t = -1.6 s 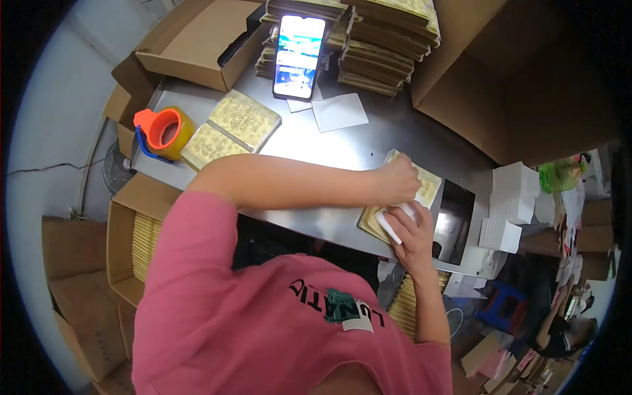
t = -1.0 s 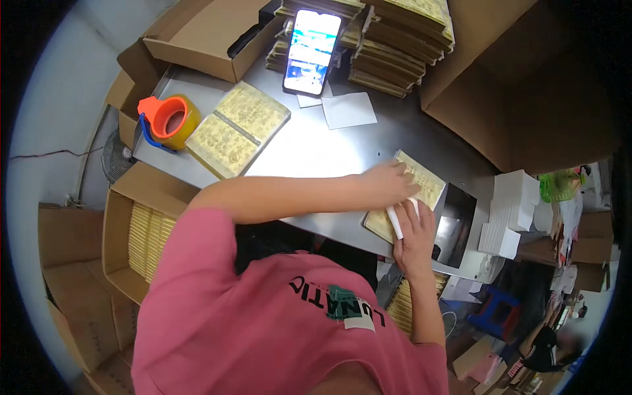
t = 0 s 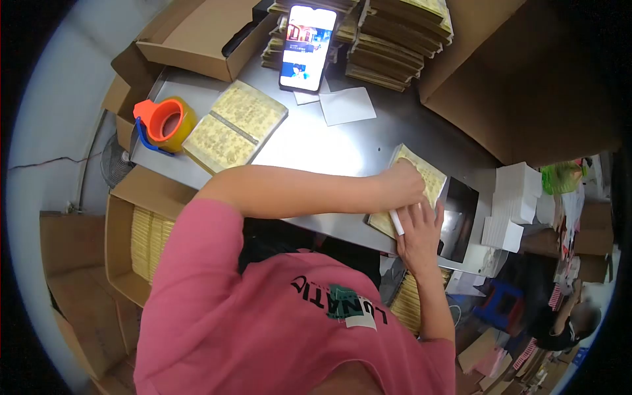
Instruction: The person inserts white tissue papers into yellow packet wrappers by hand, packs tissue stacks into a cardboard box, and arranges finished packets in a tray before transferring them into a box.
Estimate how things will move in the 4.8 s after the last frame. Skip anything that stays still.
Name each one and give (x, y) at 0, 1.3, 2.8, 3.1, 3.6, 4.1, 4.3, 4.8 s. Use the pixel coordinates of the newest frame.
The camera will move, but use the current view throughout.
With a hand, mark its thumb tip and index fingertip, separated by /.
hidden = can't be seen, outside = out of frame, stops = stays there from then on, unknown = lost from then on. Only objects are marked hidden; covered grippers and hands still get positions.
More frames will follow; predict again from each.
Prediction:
yellow packet wrapper: (407, 193) (420, 203) (427, 210) (458, 221) (463, 250) hidden hidden hidden
folded white tissue bundle: hidden hidden (513, 237) (514, 239) (515, 240) (519, 242) (519, 244) (426, 214)
left hand: (397, 195)/(403, 187) (397, 203)/(401, 196) (405, 214)/(405, 205) (451, 225)/(453, 221) (455, 215)/(461, 208) (493, 231)/(504, 231) (495, 233)/(506, 233) (392, 192)/(414, 190)
right hand: (400, 228)/(398, 201) (504, 235)/(505, 236) (489, 221)/(496, 219) (505, 235)/(506, 235) (502, 240)/(504, 238) (505, 243)/(505, 241) (501, 244)/(509, 240) (401, 228)/(403, 214)

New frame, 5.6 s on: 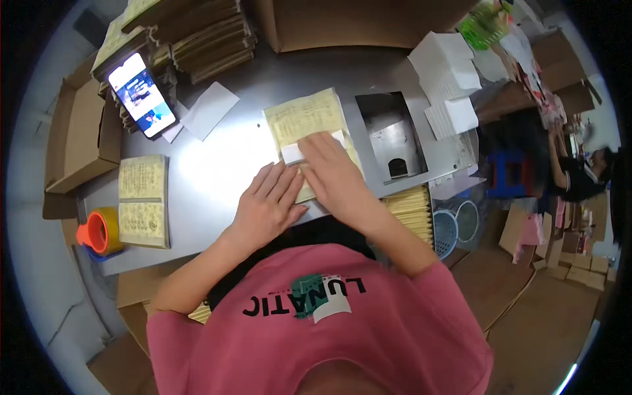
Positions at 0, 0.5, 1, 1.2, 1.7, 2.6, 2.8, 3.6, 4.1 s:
yellow packet wrapper: (312, 144) (321, 146) (321, 146) (318, 152) (317, 157) (407, 156) (407, 156) hidden hidden
folded white tissue bundle: hidden hidden hidden (455, 117) (455, 117) (414, 120) (337, 145) hidden hidden
single white tissue sheet: (461, 115) (463, 114) (452, 98) (318, 112) hidden hidden hidden hidden hidden
left hand: (299, 205)/(296, 174) (306, 165)/(305, 156) (302, 163)/(296, 155) (307, 154)/(299, 151) (308, 173)/(299, 163) (320, 150)/(324, 140) (295, 146)/(302, 133) (296, 207)/(295, 177) (296, 161)/(295, 151)
right hand: (309, 167)/(304, 145) (454, 120)/(454, 125) (443, 122)/(437, 111) (348, 129)/(338, 120) (350, 137)/(351, 132) (405, 135)/(411, 123) (338, 167)/(322, 155) (307, 155)/(306, 140) (449, 121)/(449, 123)

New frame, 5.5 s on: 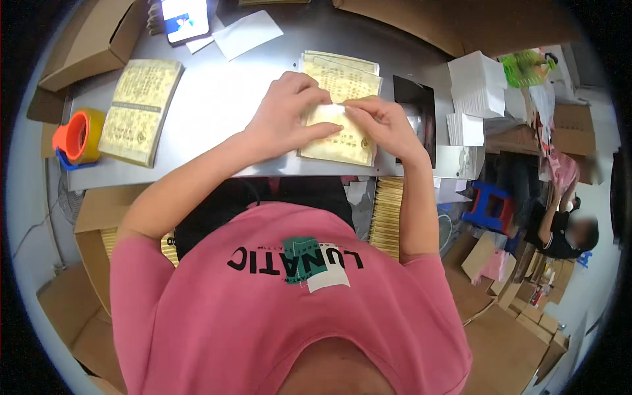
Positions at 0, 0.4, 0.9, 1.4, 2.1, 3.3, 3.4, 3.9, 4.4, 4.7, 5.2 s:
yellow packet wrapper: (339, 111) (341, 110) (402, 145) (432, 165) hidden hidden hidden hidden hidden hidden hidden
left hand: (330, 126)/(324, 98) (327, 125)/(322, 108) (405, 133)/(403, 125) (403, 236)/(410, 230) (379, 284)/(385, 284) (373, 288)/(380, 288) (372, 286)/(377, 286) (368, 288)/(377, 286) (371, 284)/(377, 284) (373, 286)/(381, 285) (385, 282)/(411, 270)
right hand: (348, 120)/(343, 110) (364, 122)/(368, 112) (443, 179)/(445, 174) (386, 327)/(385, 325) (368, 315)/(383, 325) (364, 300)/(382, 313) stops

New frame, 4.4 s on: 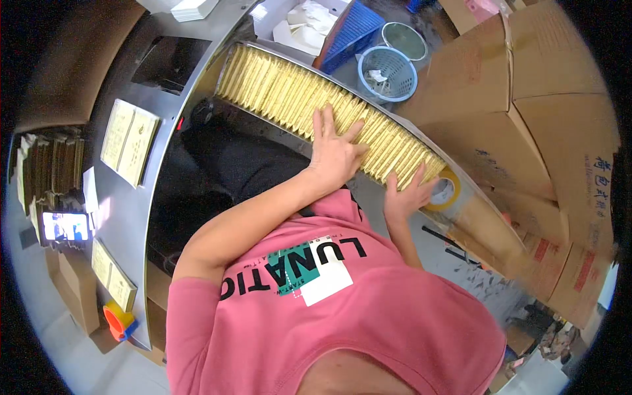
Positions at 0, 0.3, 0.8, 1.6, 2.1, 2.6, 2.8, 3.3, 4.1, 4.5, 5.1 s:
row of finished yellow packets: (385, 146) (385, 146) (385, 146) (385, 146) (385, 146) (385, 146) (376, 136) (379, 141) (377, 138) (192, 63) outside
left hand: (358, 157)/(364, 149) (361, 156)/(367, 144) (358, 139)/(353, 97) (327, 125)/(318, 88) (312, 133)/(314, 102) (319, 128)/(307, 96) (329, 125)/(308, 92) (340, 137)/(315, 84) (338, 139)/(321, 84) (144, 132)/(83, 93) outside
right hand: (391, 173)/(425, 162) (391, 173)/(425, 162) (392, 173)/(427, 163) (393, 172)/(426, 162) (393, 172)/(426, 163) (396, 173)/(431, 166) (413, 167)/(444, 168) (397, 167)/(441, 164) (398, 169)/(438, 165) (290, 75)/(327, 25) (187, 383)/(150, 385)

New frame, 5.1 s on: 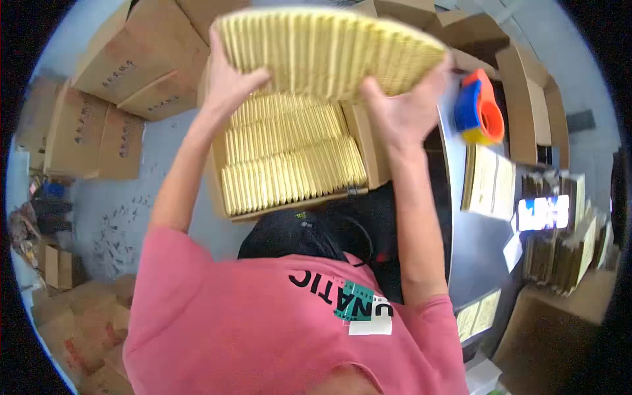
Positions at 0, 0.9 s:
row of finished yellow packets: (328, 54) (284, 89)
left hand: (266, 68)/(221, 22) (273, 109)/(264, 90)
right hand: (372, 80)/(446, 53) (353, 141)/(358, 134)

